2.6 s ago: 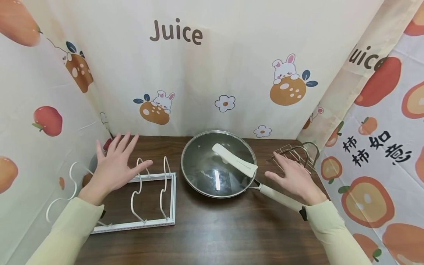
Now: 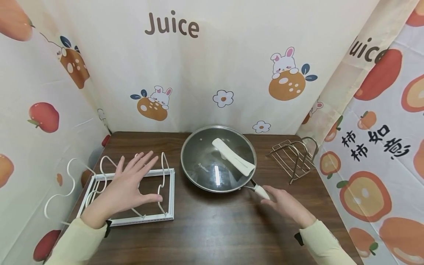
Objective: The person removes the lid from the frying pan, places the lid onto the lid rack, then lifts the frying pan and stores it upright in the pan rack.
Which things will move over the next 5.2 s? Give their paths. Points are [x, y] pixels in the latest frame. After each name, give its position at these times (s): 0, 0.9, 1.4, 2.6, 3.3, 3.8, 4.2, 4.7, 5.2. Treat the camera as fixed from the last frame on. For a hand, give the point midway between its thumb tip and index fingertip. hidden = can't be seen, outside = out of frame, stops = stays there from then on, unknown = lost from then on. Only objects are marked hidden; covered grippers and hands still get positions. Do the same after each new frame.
left hand: [159, 178] [167, 185] [182, 189] [206, 187] [201, 180] [200, 175] [198, 172] [200, 184] [213, 197]
right hand: [262, 198] [257, 201] [254, 204] [247, 208] [244, 209] [235, 211] [231, 210] [241, 203] [251, 179]

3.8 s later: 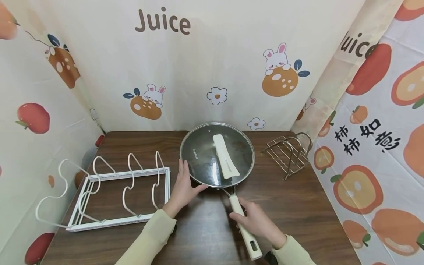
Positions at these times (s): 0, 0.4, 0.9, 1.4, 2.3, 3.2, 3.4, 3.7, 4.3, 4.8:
glass lid with cream handle: [217, 155] [218, 154] [217, 154] [217, 154] [217, 154] [218, 154] [218, 154] [218, 155] [219, 151] [227, 142]
left hand: [195, 173] [193, 171] [195, 182] [208, 195] [235, 210] [225, 210] [225, 210] [225, 210] [222, 211] [213, 200]
right hand: [230, 208] [226, 207] [236, 200] [246, 176] [227, 148] [217, 153] [218, 152] [219, 150] [224, 145] [240, 135]

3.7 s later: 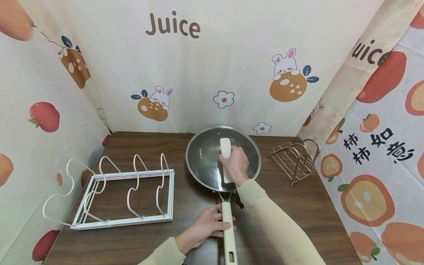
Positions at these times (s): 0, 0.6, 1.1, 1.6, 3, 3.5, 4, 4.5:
glass lid with cream handle: [223, 158] [224, 154] [233, 146] [250, 139] [312, 139] [320, 146] [324, 148] [322, 146]
left hand: [229, 215] [225, 216] [218, 204] [228, 184] [277, 150] [291, 150] [297, 151] [291, 150]
right hand: [224, 153] [230, 149] [247, 139] [268, 135] [337, 143] [344, 153] [348, 156] [345, 153]

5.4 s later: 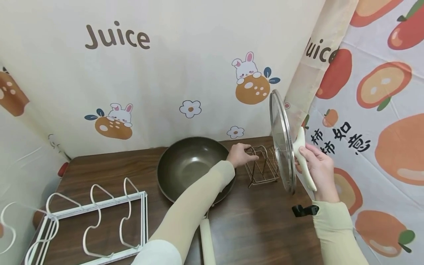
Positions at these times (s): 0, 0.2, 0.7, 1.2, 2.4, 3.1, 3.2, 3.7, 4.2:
glass lid with cream handle: [284, 143] [282, 144] [272, 148] [265, 148] [268, 149] [280, 144] [280, 144] [286, 145] [286, 145]
right hand: [301, 145] [298, 146] [289, 148] [280, 148] [284, 144] [293, 145] stops

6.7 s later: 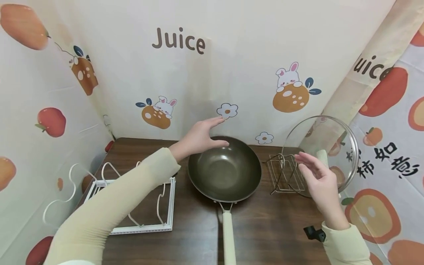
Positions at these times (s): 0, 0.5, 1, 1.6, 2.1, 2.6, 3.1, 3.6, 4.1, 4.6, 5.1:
white pan rack: [126, 204] [126, 204] [126, 204] [126, 204] [126, 204] [126, 204] [126, 201] [132, 188] [139, 175] [142, 168] [142, 165]
left hand: [227, 131] [190, 135] [163, 148] [144, 165] [139, 180] [134, 187] [137, 184] [143, 171] [152, 156] [156, 149] [156, 147]
right hand: [301, 159] [280, 169] [262, 181] [247, 198] [238, 206] [224, 215] [222, 212] [221, 210] [221, 209] [219, 207] [219, 205]

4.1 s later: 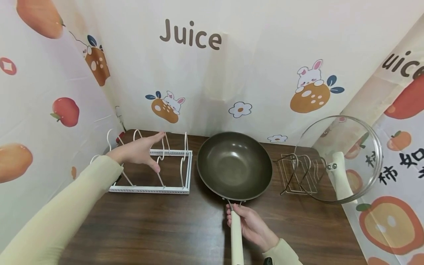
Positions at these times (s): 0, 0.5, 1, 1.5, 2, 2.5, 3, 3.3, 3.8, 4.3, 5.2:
white pan rack: [149, 169] [152, 162] stops
left hand: [162, 151] [166, 144] [167, 142] [165, 145] [171, 157] [179, 175] [191, 196] [200, 212] [209, 225] [224, 238] [234, 243]

